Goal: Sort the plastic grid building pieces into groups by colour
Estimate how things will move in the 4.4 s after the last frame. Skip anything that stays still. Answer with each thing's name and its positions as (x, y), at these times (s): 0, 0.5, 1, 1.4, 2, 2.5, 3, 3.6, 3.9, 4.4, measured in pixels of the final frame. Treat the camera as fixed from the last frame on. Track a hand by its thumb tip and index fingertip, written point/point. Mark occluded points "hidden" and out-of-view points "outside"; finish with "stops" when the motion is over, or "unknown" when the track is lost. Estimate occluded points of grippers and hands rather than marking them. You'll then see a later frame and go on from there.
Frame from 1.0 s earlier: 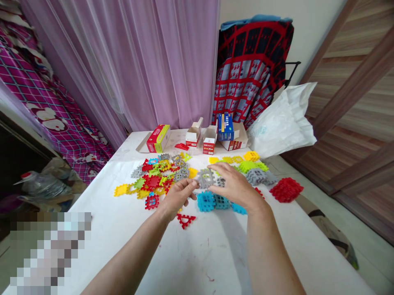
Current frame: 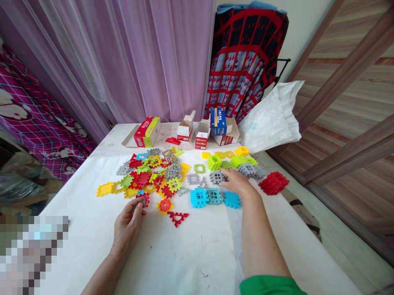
grey window grid square: (173, 171) (173, 171) (173, 171) (172, 171) (174, 170) (193, 178) (200, 181) (218, 176) stops
left hand: (144, 203)/(144, 200) (152, 198)/(152, 196) (166, 177)/(170, 175) (166, 179)/(169, 174) (174, 171)/(168, 174) (191, 177)/(184, 178) (198, 175)/(193, 177) (150, 189)/(150, 185) (145, 194)/(146, 189) (149, 191)/(150, 186)
right hand: (221, 182)/(220, 170) (222, 175)/(220, 165) (221, 172)/(217, 164) (220, 172)/(216, 164) (211, 173)/(207, 164) (196, 184)/(189, 165) (205, 187)/(195, 172) (223, 181)/(220, 169) (223, 181)/(219, 170) (225, 178)/(220, 166)

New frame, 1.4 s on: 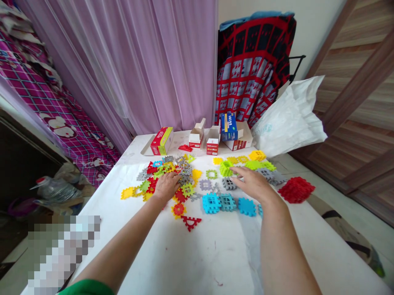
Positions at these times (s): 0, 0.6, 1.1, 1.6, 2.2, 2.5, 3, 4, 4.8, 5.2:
grey window grid square: (185, 176) (186, 175) (203, 183) (210, 186) (230, 181) stops
grey open-centre grid square: hidden hidden hidden hidden hidden hidden hidden (187, 168) (213, 174) (214, 175)
left hand: (179, 184)/(182, 179) (185, 176)/(181, 179) (202, 182)/(196, 183) (208, 180)/(204, 182) (165, 193)/(165, 190) (161, 197)/(162, 193) (164, 194)/(165, 190) (189, 171)/(187, 175) (212, 178)/(208, 180) (212, 178)/(209, 181)
right hand: (232, 177)/(228, 169) (223, 178)/(218, 169) (207, 189)/(200, 170) (216, 192)/(206, 177) (237, 187)/(233, 175) (237, 187)/(232, 175) (239, 184)/(233, 171) (233, 177)/(228, 169) (221, 179)/(214, 164) (221, 182)/(215, 164)

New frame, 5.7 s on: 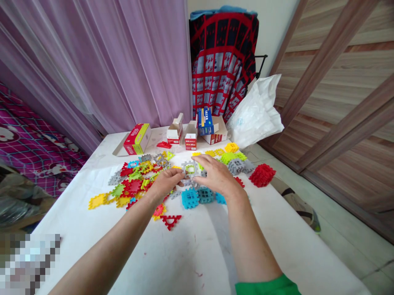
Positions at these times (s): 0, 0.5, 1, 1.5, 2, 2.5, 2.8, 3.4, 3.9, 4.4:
grey open-centre grid square: (190, 169) (194, 171) (190, 175) (236, 162) (235, 166) stops
solid red grid square: hidden (131, 188) (131, 188) (131, 188) (131, 188) (131, 188) (131, 188) (131, 188) (134, 188) (161, 193)
left hand: (189, 174)/(186, 176) (192, 173)/(190, 175) (188, 181)/(187, 184) (156, 208)/(156, 204) (144, 221)/(144, 212) (142, 213)/(145, 206) (142, 206)/(146, 202) (141, 205)/(144, 200) (134, 192)/(136, 189) (161, 189)/(159, 196)
right hand: (196, 176)/(190, 158) (196, 176)/(189, 166) (197, 183)/(189, 169) (244, 168)/(236, 155) (247, 167)/(236, 157) (232, 163)/(224, 150) (190, 175)/(184, 163) (197, 171)/(192, 161) (179, 190)/(171, 182) (181, 194)/(171, 175)

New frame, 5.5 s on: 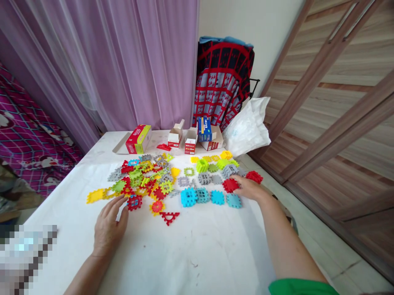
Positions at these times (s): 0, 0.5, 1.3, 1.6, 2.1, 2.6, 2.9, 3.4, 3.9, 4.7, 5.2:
solid red grid square: (156, 193) (156, 193) (156, 193) (156, 193) (156, 193) (156, 191) (161, 189) (176, 195) (229, 182) (230, 186) (230, 186)
red triangular grid piece: (169, 217) (169, 217) (169, 217) (169, 217) (169, 217) (169, 217) (169, 217) (169, 217) (169, 217) (169, 217) (168, 199)
left hand: (126, 208)/(128, 198) (126, 208)/(129, 199) (126, 208)/(128, 199) (127, 208)/(130, 200) (157, 203)/(159, 199) (160, 189)/(157, 195) (157, 182)/(153, 193) (174, 186)/(168, 197) (149, 191)/(150, 190) (155, 217)/(156, 212) (169, 203)/(168, 198)
right hand: (236, 191)/(229, 179) (235, 192)/(229, 180) (225, 187)/(230, 183) (223, 185)/(230, 180) (199, 177)/(199, 171) (205, 174)/(204, 169) (195, 184)/(189, 173) (183, 204)/(174, 184) (232, 187)/(229, 175) (235, 192)/(233, 179) (219, 180)/(215, 170)

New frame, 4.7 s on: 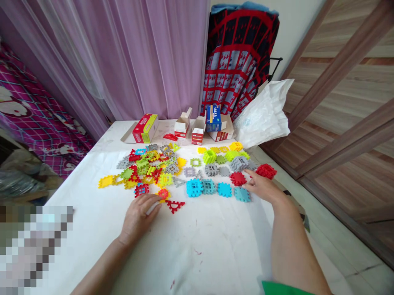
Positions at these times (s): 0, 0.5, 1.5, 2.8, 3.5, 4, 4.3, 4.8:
red window grid square: (142, 190) (142, 190) (142, 190) (162, 182) (191, 174) (276, 164) (271, 165) (264, 170)
red triangular grid piece: (174, 206) (173, 188) stops
left hand: (159, 205)/(161, 201) (173, 193)/(173, 188) (152, 175)/(152, 174) (158, 182)/(157, 189) (159, 184)/(160, 185) (139, 201)/(138, 199) stops
right hand: (243, 185)/(241, 171) (226, 172)/(222, 161) (213, 169)/(207, 161) (185, 185)/(179, 171) (199, 181)/(194, 168) (281, 169)/(273, 162) (278, 170)/(271, 166) (277, 168)/(266, 157)

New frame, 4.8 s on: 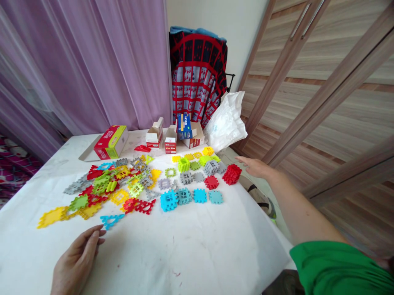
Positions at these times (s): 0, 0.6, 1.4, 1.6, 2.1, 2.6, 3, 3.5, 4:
left hand: (100, 233)/(103, 229) (100, 234)/(101, 230) (100, 234)/(102, 229) (101, 233)/(103, 230) (101, 234)/(102, 229) (103, 220)/(105, 216) (104, 220)/(109, 216) stops
right hand: (242, 169)/(233, 160) (248, 166)/(235, 166) (229, 180)/(245, 170) (222, 181)/(243, 169) (224, 182)/(239, 171) (226, 182)/(245, 173) (230, 186)/(246, 177) stops

